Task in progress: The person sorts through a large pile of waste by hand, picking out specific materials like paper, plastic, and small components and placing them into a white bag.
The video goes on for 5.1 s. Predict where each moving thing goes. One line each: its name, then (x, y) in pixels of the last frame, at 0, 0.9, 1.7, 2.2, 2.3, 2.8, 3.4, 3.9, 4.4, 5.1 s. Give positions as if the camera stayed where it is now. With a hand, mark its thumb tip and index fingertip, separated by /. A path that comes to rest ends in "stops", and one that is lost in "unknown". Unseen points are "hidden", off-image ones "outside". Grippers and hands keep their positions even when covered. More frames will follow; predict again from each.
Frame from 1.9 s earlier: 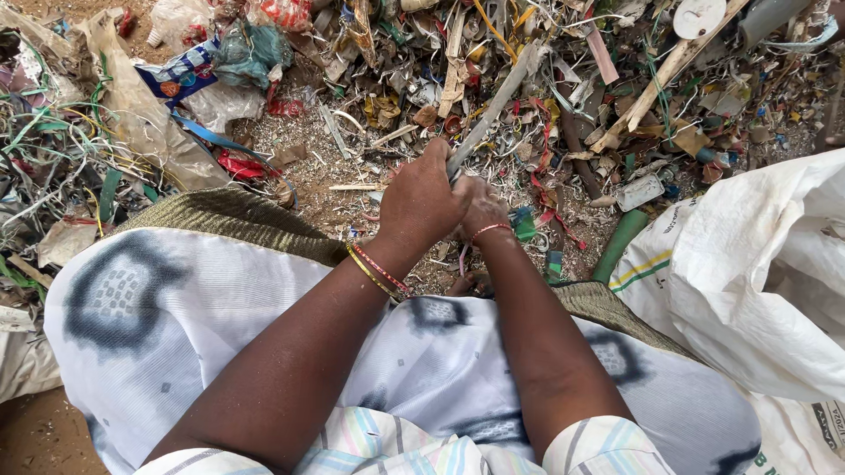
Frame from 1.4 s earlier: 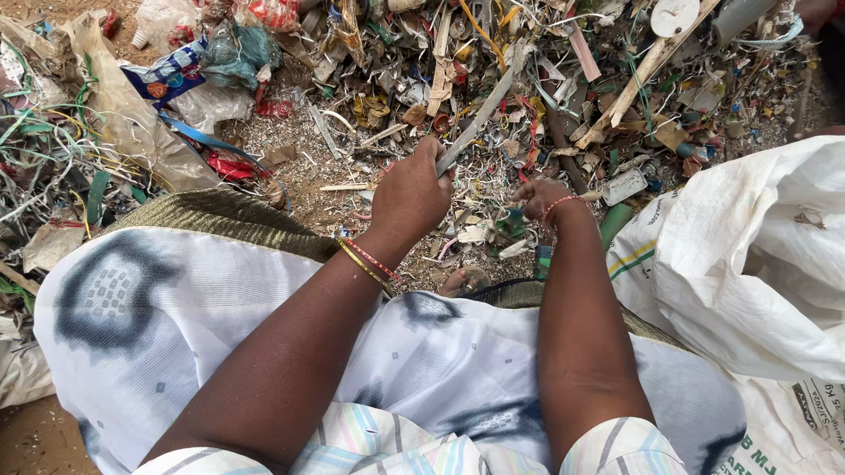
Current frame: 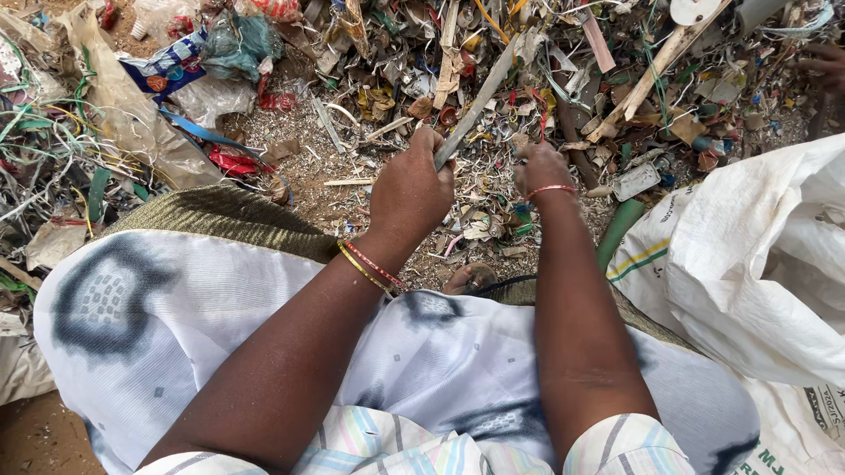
long metal knife: (473, 112) (474, 123) (476, 103) (467, 98) (463, 95) (459, 97) (478, 121) (479, 124) stops
left hand: (450, 167)/(436, 152) (451, 176)/(452, 169) (476, 170)/(461, 166) (466, 152)/(457, 148) (468, 148)/(458, 149) (462, 152)/(452, 150) (465, 181)/(466, 161) (466, 184)/(466, 168) (465, 189)/(465, 169) (468, 192)/(469, 174)
right hand: (515, 171)/(519, 163) (519, 178)/(529, 169) (511, 188)/(510, 191) (482, 233)/(495, 214) (474, 216)/(485, 197) (512, 213)/(506, 207) (461, 220)/(463, 212) (454, 221)/(463, 216) (516, 205)/(514, 189) (471, 219)/(472, 219)

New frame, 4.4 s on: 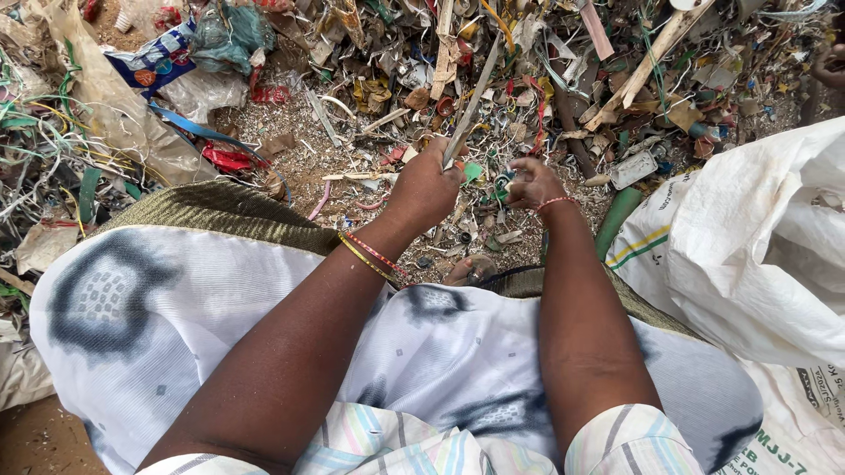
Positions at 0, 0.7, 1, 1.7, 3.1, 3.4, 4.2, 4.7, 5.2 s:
long metal knife: (470, 108) (475, 112) (473, 112) (413, 110) (396, 75) (399, 78) (437, 92) (431, 88) (450, 85)
beige square scrap: hidden hidden hidden hidden hidden (466, 146) (480, 149) (523, 137) (497, 142)
tan wood-like strip: hidden hidden hidden (426, 122) (418, 108) (420, 110) (446, 131) hidden hidden
left hand: (462, 173)/(462, 153) (465, 176)/(465, 158) (462, 174)/(462, 157) (437, 128)/(442, 123) (439, 116)/(440, 120) (439, 121)/(439, 119) (464, 148)/(462, 142) (459, 130)/(460, 136) (485, 138)/(476, 136)
right hand: (514, 190)/(511, 175) (469, 206)/(470, 206) (477, 182)/(483, 184) (470, 144)/(450, 120) (443, 186)/(457, 160) (492, 186)/(495, 173) (462, 181)/(452, 163) (512, 144)/(512, 121) (558, 132)/(554, 128)

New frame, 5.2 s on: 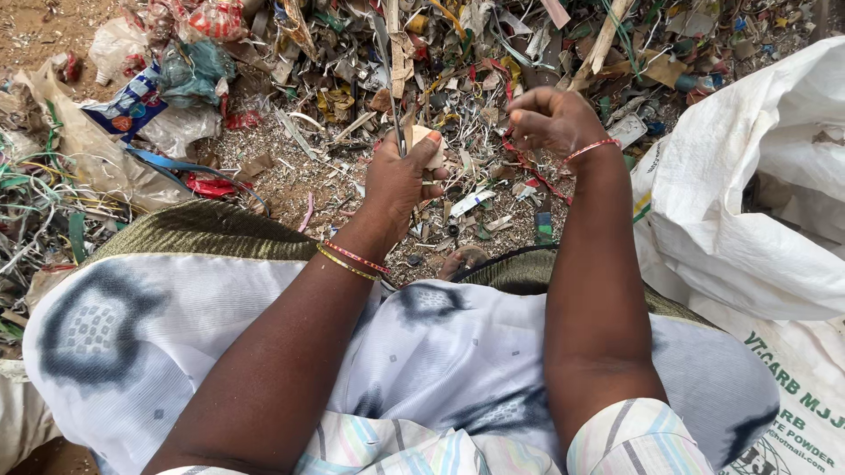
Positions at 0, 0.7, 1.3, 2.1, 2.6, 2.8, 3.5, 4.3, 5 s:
red ribbon strip: (515, 152) (515, 152) (515, 152) (515, 152) (515, 152) (515, 152) (515, 152) (515, 152) (465, 151)
left hand: (434, 137)/(430, 136) (426, 139)/(420, 137) (429, 136)/(423, 138) (434, 143)/(424, 142) (435, 146)/(427, 141) (436, 147)/(425, 141) (437, 149)/(428, 145) (434, 155)/(426, 150) (426, 149)/(417, 142)
right hand: (513, 118)/(510, 114) (468, 185)/(466, 153) (497, 219)/(496, 211) (445, 218)/(453, 207) (470, 200)/(469, 193) (471, 198)/(466, 196) (468, 172)/(473, 175) (492, 171)/(506, 154) (456, 207)/(460, 197)

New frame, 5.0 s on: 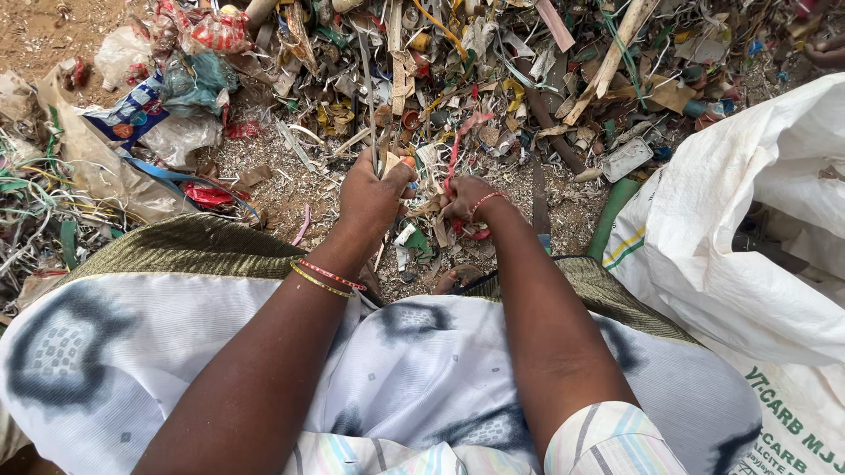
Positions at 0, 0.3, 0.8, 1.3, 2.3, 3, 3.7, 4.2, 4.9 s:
long metal knife: (371, 111) (363, 110) (366, 113) (377, 137) outside (393, 160) (414, 130) (394, 128) (399, 135)
red ribbon strip: (453, 165) (421, 184) (466, 174) (472, 204) outside (47, 249) stops
green plastic shard: (419, 241) (419, 241) hidden hidden outside outside hidden hidden hidden
left hand: (411, 164)/(403, 156) (404, 163)/(396, 156) (404, 168)/(397, 158) (405, 190)/(394, 181) outside (430, 213)/(415, 197) (447, 190)/(434, 182) (432, 187)/(422, 175) (435, 192)/(425, 183)
right hand: (447, 217)/(452, 207) (440, 191)/(444, 188) (393, 254)/(400, 186) (443, 211)/(431, 191) outside (495, 202)/(495, 174) (439, 221)/(428, 193) (447, 210)/(446, 208) (479, 234)/(478, 232)

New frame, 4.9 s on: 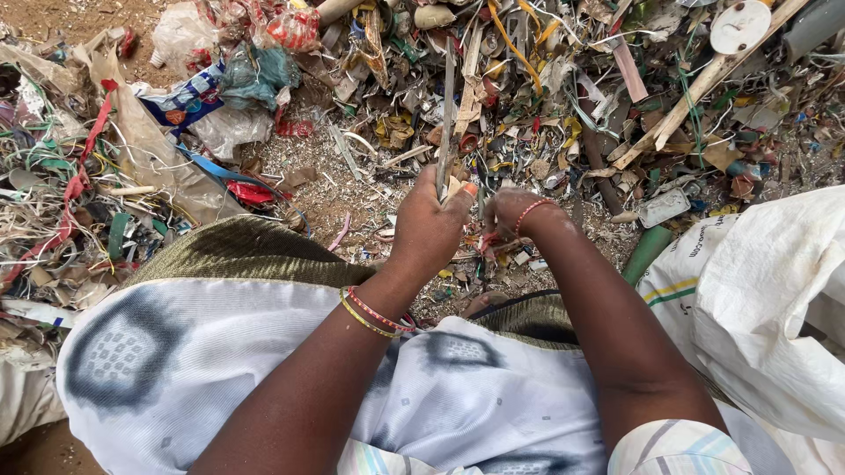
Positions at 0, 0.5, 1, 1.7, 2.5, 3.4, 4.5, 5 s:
left hand: (471, 189)/(460, 179) (465, 189)/(457, 179) (467, 192)/(455, 182) (467, 186)/(456, 178) (472, 197)/(462, 187) (474, 200)/(460, 197) (473, 203)/(458, 197) (476, 196)/(467, 191)
right hand: (495, 236)/(494, 234) (466, 222)/(458, 216) (400, 216)/(396, 205) (473, 203)/(474, 208) (511, 220)/(510, 220) (521, 222)/(509, 199) (536, 200)/(530, 191) (517, 185)/(509, 177)

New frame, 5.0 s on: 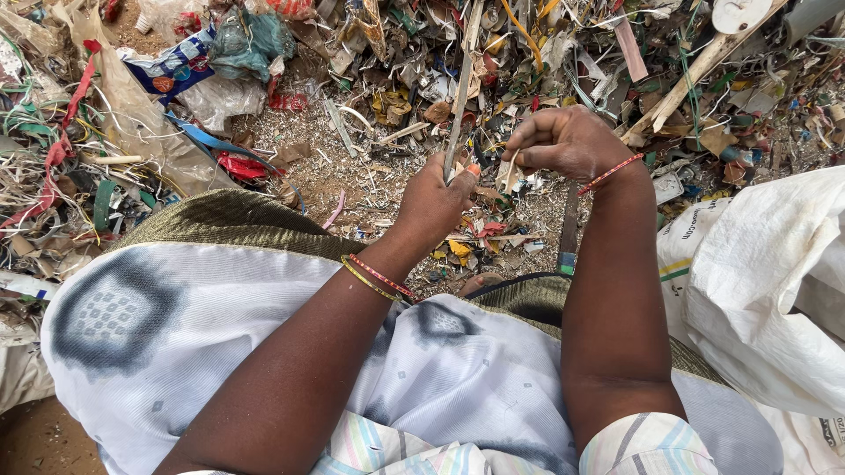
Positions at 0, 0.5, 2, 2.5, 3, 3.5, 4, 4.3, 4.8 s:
long metal knife: (459, 106) (446, 103) (446, 110) (444, 108) (450, 110) (464, 136) (33, 45) outside (232, 133)
grey-brown flat scrap: hidden hidden (501, 172) (476, 213) hidden hidden hidden hidden hidden
bunch of yellow and red scraps: (471, 240) (471, 240) (471, 240) (471, 240) (489, 236) (508, 232) outside outside hidden
left hand: (477, 168)/(467, 165) (468, 177)/(457, 159) (463, 177)/(454, 156) (457, 179)/(450, 157) (465, 175)/(453, 156) (467, 193)/(454, 178) (147, 118)/(155, 105) outside (298, 199)/(269, 136)
right hand: (518, 160)/(510, 152) (512, 166)/(513, 170) (515, 160)/(508, 150) (496, 206)/(505, 157) (450, 247)/(441, 222) (499, 216)/(511, 184) (108, 166)/(137, 35) outside (443, 253)/(437, 137)

